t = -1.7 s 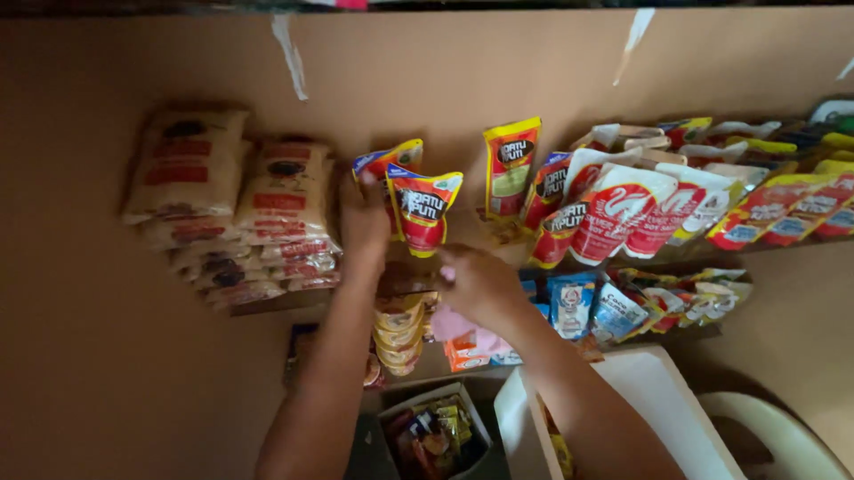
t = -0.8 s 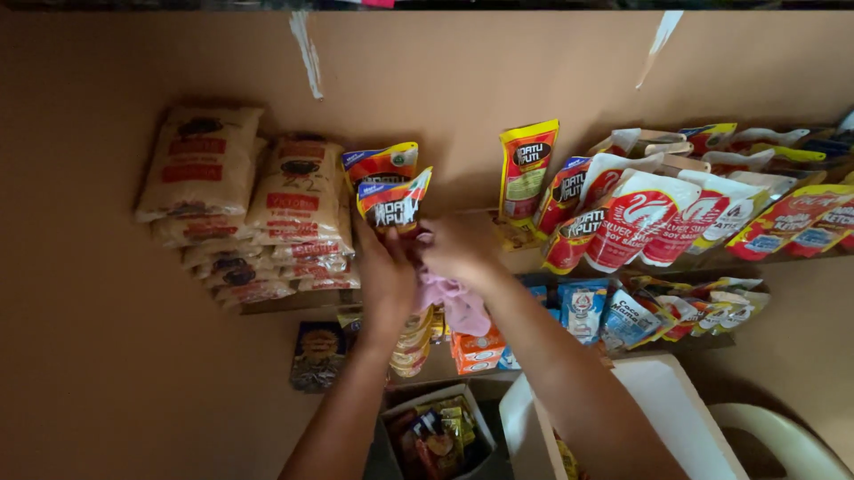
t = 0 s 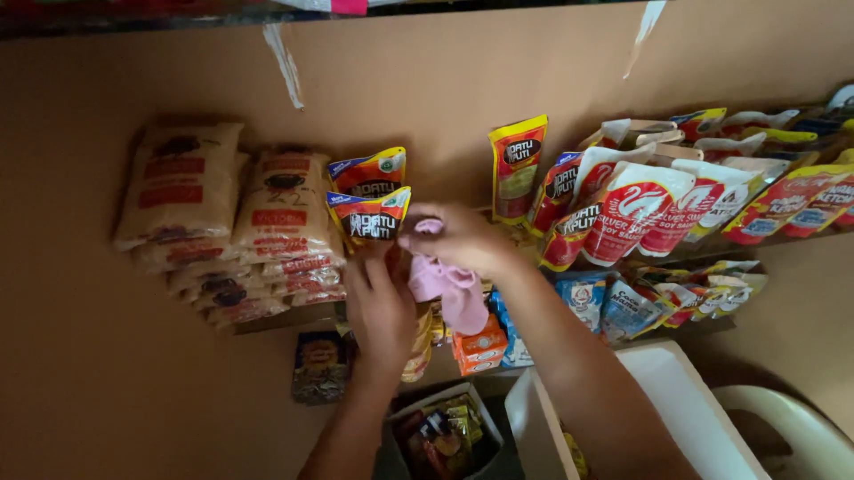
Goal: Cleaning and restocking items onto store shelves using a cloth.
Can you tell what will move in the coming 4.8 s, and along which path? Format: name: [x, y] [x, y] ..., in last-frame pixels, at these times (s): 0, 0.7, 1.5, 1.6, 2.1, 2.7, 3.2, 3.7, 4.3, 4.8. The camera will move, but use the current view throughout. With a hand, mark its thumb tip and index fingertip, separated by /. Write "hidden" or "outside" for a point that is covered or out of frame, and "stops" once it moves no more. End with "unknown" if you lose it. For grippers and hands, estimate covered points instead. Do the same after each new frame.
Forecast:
pink cloth: [447, 284] [433, 261] [596, 241] [588, 234] [498, 202] [523, 254] [458, 257] [466, 259] [462, 256] [566, 227]
red Datu Puti pouch with blue corner: [370, 224] [370, 212] [379, 223] [379, 223] [379, 223] [379, 223] [369, 209] [367, 208] [373, 215] [380, 207]
yellow-edged Datu Puti pouch: [516, 168] [516, 168] [528, 173] [522, 172] [471, 168] [473, 160] [473, 160] [460, 171] [435, 165] [442, 162]
red Datu Puti pouch with blue corner: [570, 233] [570, 233] [566, 241] [556, 239] [481, 209] [484, 212] [436, 204] [419, 203] [427, 205] [443, 197]
left hand: [393, 272]/[383, 243] [390, 258]/[351, 218] [515, 180]/[490, 151] [505, 171]/[494, 162] [439, 176]/[430, 155] [469, 240]/[447, 221] [396, 245]/[365, 210] [388, 253]/[359, 204] [409, 246]/[408, 204] [453, 242]/[436, 237]
right hand: [403, 243]/[401, 227] [390, 226]/[397, 205] [585, 213]/[590, 200] [579, 207]/[581, 197] [492, 178]/[485, 169] [513, 224]/[532, 179] [425, 230]/[446, 210] [445, 219]/[451, 207] [440, 215]/[447, 190] [568, 175]/[551, 133]

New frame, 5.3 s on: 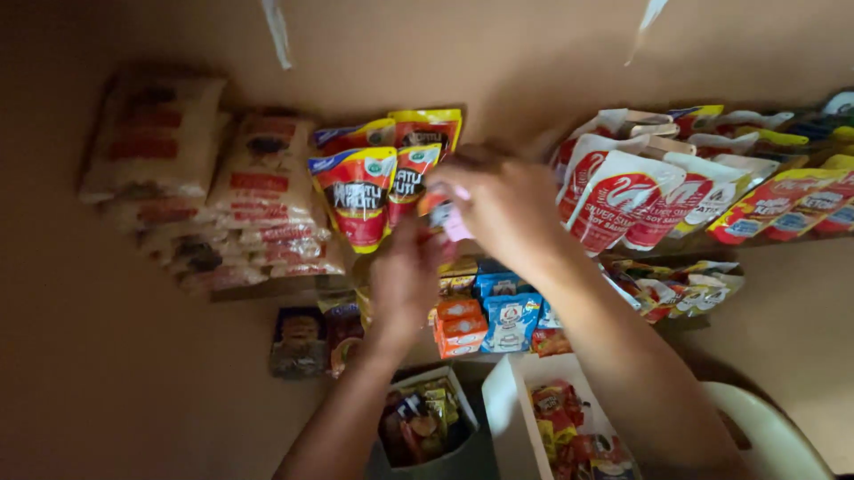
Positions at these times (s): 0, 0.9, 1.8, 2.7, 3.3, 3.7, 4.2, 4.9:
pink cloth: [458, 217] [430, 291] [578, 288] [430, 275] [567, 272] [577, 262] [500, 262] [528, 239]
red Datu Puti pouch with blue corner: [438, 213] [360, 224] [350, 232] [355, 215] [350, 230] stops
Silver Swan soy sauce pouch: [619, 203] [619, 203] [605, 201] [414, 196] [410, 202] stops
Silver Swan soy sauce pouch: [588, 171] [588, 171] [588, 171] [588, 171] [603, 171] [609, 172] [505, 182] [457, 175]
left hand: [441, 235]/[427, 227] [371, 260]/[339, 226] [566, 233]/[559, 190] [378, 260]/[366, 244] [562, 200]/[546, 164] [568, 191]/[566, 172] [485, 234]/[471, 188] [472, 256]/[451, 204]
right hand: [460, 187]/[439, 176] [397, 273]/[415, 229] [591, 237]/[605, 230] [411, 233]/[423, 222] [582, 218]/[602, 188] [584, 211]/[597, 186] [491, 216]/[492, 193] [527, 196]/[528, 172]

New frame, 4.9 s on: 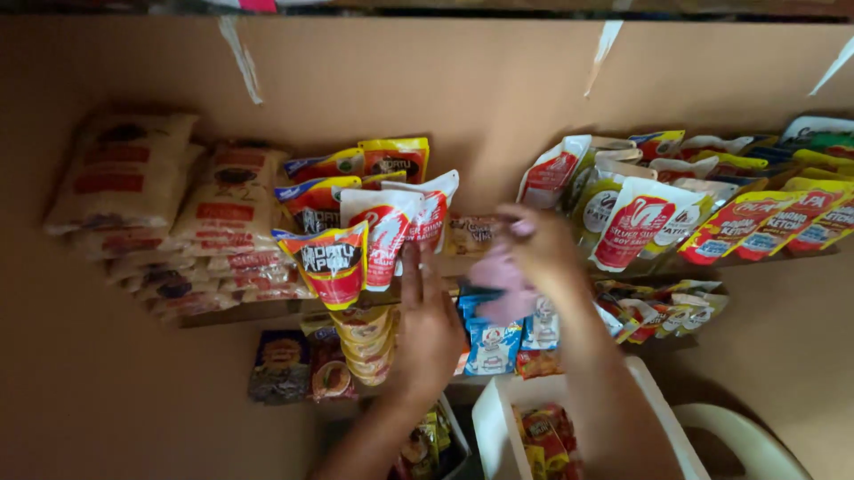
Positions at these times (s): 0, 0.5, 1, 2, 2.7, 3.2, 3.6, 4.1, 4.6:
pink cloth: [503, 275] [540, 273] [537, 268] [482, 250] [616, 359] [557, 463] outside outside outside
Silver Swan soy sauce pouch: [427, 216] [475, 261] stops
Silver Swan soy sauce pouch: [551, 175] [546, 170] [544, 169] [460, 169] [499, 235] stops
yellow-orange sachet: [470, 235] [470, 235] [470, 235] hidden [539, 312] [522, 407] [509, 439] [535, 454] outside
left hand: [443, 294]/[421, 245] [523, 210]/[507, 175] [511, 175]/[509, 172] [509, 309]/[504, 292] [509, 300]/[511, 278] [504, 397]/[503, 375] [469, 424]/[476, 424] [506, 473]/outside outside
right hand: [499, 233]/[501, 210] [531, 210]/[555, 200] [528, 207]/[551, 195] [457, 208]/[468, 193] [590, 311]/[600, 271] [553, 422]/[551, 409] [532, 474]/[531, 452] outside outside

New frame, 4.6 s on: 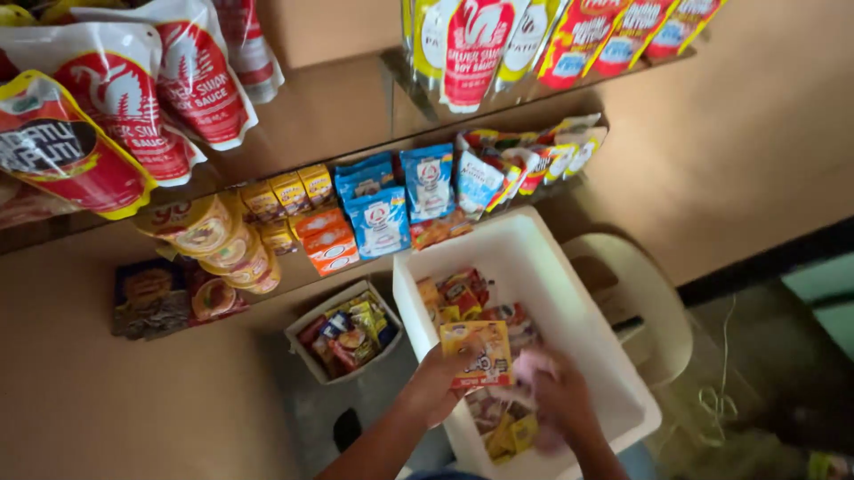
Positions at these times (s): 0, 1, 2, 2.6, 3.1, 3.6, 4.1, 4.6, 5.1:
pink cloth: [536, 383] [534, 347] outside outside outside outside [550, 222] [546, 359] [531, 429]
yellow-orange sachet: [476, 353] [473, 277] outside outside outside hidden hidden hidden hidden
left hand: [468, 341]/[481, 335] [432, 294]/[433, 278] unknown
right hand: [534, 372]/[525, 358] [529, 305]/[511, 313] outside outside outside outside [528, 195]/[528, 171] [536, 341]/[541, 330] [530, 419]/[527, 406]

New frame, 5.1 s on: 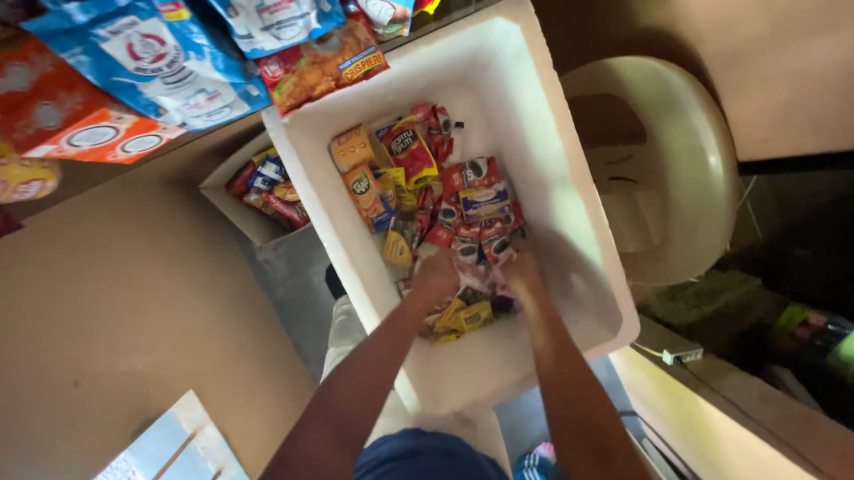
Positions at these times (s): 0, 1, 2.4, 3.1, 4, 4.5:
pink cloth: [502, 271] [479, 319] [244, 459] [233, 403] [336, 405] outside
red and black sachet: [467, 253] [432, 250] [185, 308] [201, 281] [119, 389] hidden
left hand: [452, 261]/[451, 259] [439, 246]/[436, 225] [92, 285]/[153, 231] [190, 309]/[200, 242] [54, 453]/[4, 265] unknown
right hand: [502, 261]/[501, 244] [480, 309]/[482, 274] [261, 447]/[199, 445] [247, 400]/[197, 382] [299, 383]/[301, 328] unknown

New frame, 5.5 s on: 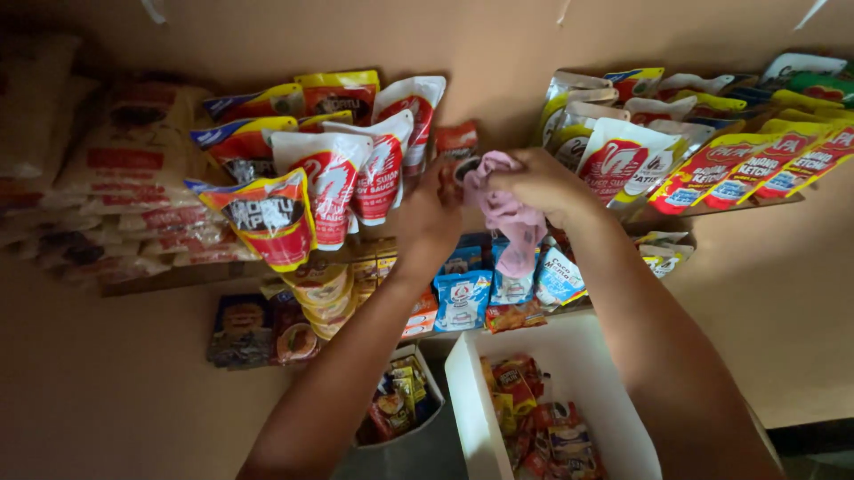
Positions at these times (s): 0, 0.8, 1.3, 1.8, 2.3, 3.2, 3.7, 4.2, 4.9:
pink cloth: [507, 207] [523, 211] [568, 314] [607, 464] outside [606, 452] outside outside [612, 469]
red and black sachet: [458, 149] [463, 169] [457, 214] hidden hidden hidden hidden hidden hidden
red and black sachet: hidden hidden hidden hidden outside outside outside [549, 479] [564, 478]
left hand: [449, 175]/[452, 158] [462, 205]/[456, 169] [529, 311]/[539, 279] [547, 443]/[545, 438] outside outside/[583, 468] outside [548, 472]/[542, 439] [558, 460]/[562, 445]
right hand: [489, 186]/[482, 176] [506, 198]/[504, 190] [559, 303]/[547, 284] [597, 449]/[593, 440] outside [618, 438]/[604, 436] outside outside [622, 456]/[609, 443]

